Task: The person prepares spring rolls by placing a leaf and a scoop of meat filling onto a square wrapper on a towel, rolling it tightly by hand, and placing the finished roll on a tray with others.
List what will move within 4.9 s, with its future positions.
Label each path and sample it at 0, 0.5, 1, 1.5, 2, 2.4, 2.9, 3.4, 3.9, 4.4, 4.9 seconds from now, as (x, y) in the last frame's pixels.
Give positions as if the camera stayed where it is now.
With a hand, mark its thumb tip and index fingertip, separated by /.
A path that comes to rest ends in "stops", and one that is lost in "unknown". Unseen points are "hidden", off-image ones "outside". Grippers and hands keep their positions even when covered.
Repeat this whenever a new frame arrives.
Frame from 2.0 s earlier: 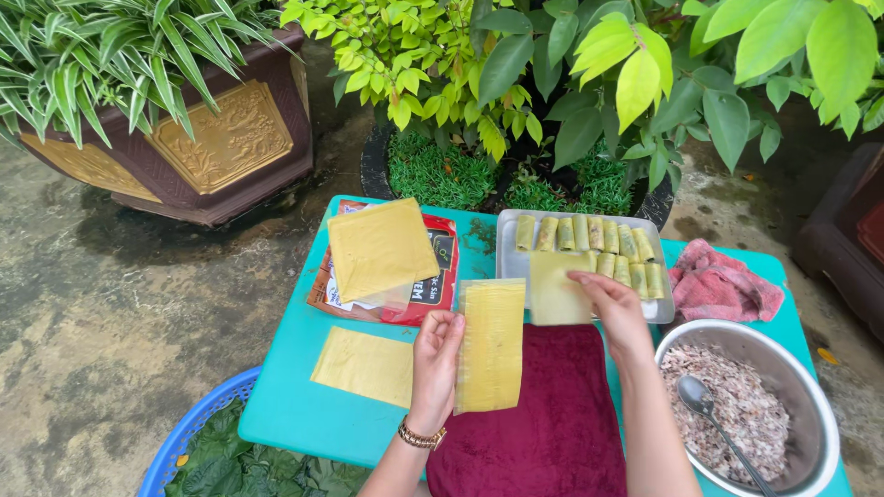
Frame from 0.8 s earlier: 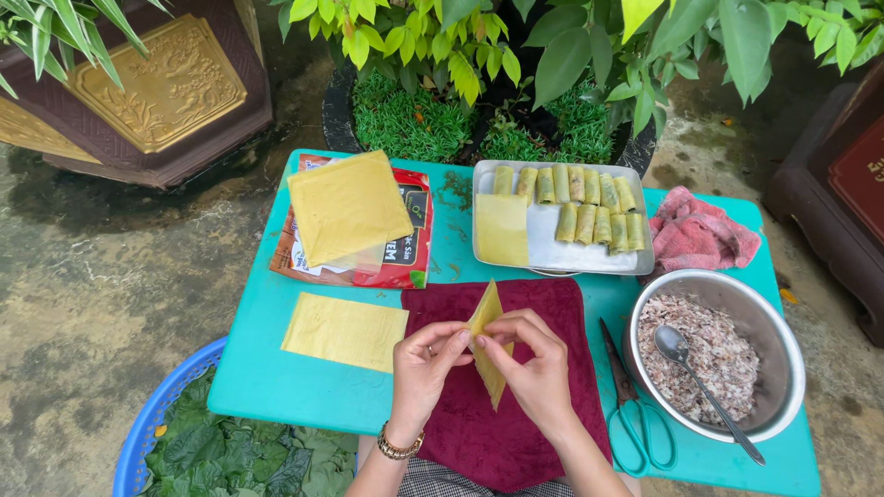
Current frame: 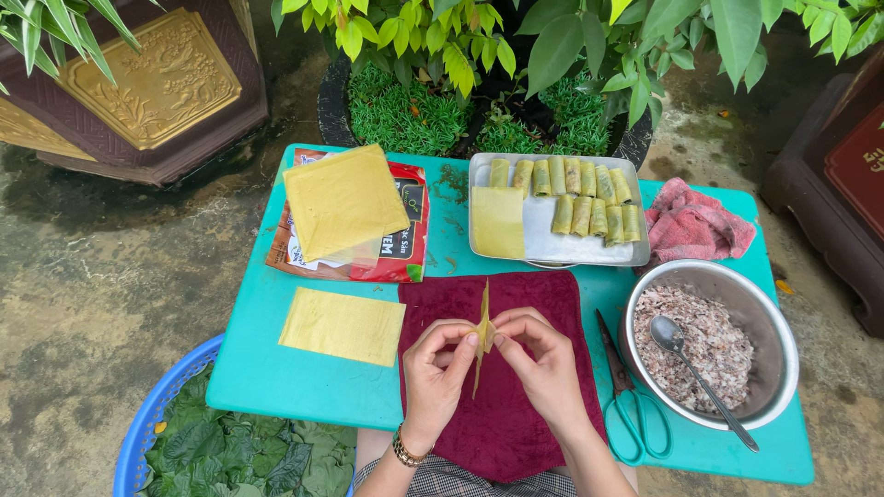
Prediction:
long stack of yellow rectangular wrappers: (482, 337) (482, 348) (494, 355) (468, 338) (458, 322) (489, 364) (486, 371) (477, 349) (485, 353) (478, 348) (467, 335)
thin translucent rice paper sheet: hidden hidden hidden (504, 345) (527, 323) (531, 350) (520, 362) (496, 363) (508, 384) (503, 383) (512, 410)
left hand: (472, 336)/(475, 332) (451, 333)/(456, 334) (479, 356)/(478, 355) (483, 352)/(473, 333) (452, 327)/(447, 323) (489, 363)/(484, 354) (483, 375)/(473, 366) (456, 357)/(450, 355) (461, 347)/(466, 341) (452, 343)/(464, 331) (437, 314)/(437, 303)
right hand: (498, 340)/(494, 338) (512, 333)/(508, 332) (499, 345)/(500, 342) (517, 343)/(510, 349) (541, 338)/(540, 334) (518, 342)/(542, 321) (544, 352)/(532, 343) (519, 351)/(518, 362) (501, 366)/(503, 366) (503, 375)/(503, 375) (499, 393)/(499, 403)

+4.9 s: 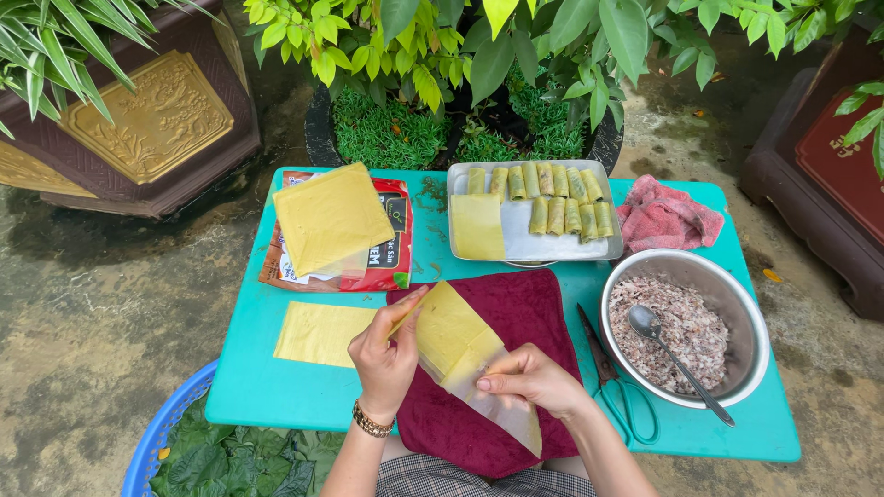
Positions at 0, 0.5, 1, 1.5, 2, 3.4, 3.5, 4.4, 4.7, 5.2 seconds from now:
long stack of yellow rectangular wrappers: (442, 326) (418, 316) (337, 287) (337, 255) stops
small stack of yellow square wrappers: (477, 226) (477, 226) (477, 226) (477, 226) (477, 226) (477, 226) (477, 226) (500, 274) (510, 322) (502, 336)
thin translucent rice paper sheet: (497, 400) (492, 395) (492, 423) (460, 363) (473, 345) (480, 335) (487, 342) stops
left hand: (415, 309)/(414, 299) (385, 295)/(382, 293) (333, 261)/(325, 251) (438, 294)/(435, 278) (468, 359)/(458, 339) (472, 346)/(466, 310) (461, 294)/(455, 274) (489, 284)/(495, 271) (497, 314)/(501, 303) (500, 327)/(506, 320)
right hand: (482, 384)/(484, 395) (490, 396)/(494, 407) (487, 425)/(493, 426) (490, 366)/(485, 350) (491, 306)/(480, 307) (498, 384)/(495, 347) (500, 379)/(497, 348) (517, 300)/(518, 282) (522, 317)/(518, 300) (516, 339)/(514, 320)

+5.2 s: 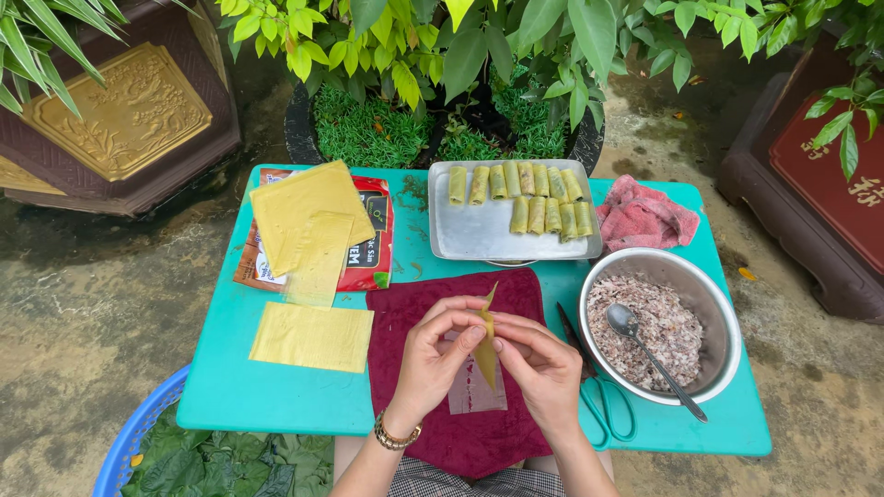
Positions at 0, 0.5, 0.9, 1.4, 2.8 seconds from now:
small stack of yellow square wrappers: (485, 340) (482, 374) (449, 360) (446, 355) (438, 385)
left hand: (483, 331)/(488, 324) (464, 357)/(454, 317) (434, 346)/(429, 341) (432, 341)/(419, 329) (463, 411)/(466, 405)
right hand: (499, 343)/(497, 324) (518, 343)/(506, 340) (495, 384)/(482, 376) (491, 400)/(481, 397) (475, 412)/(470, 398)

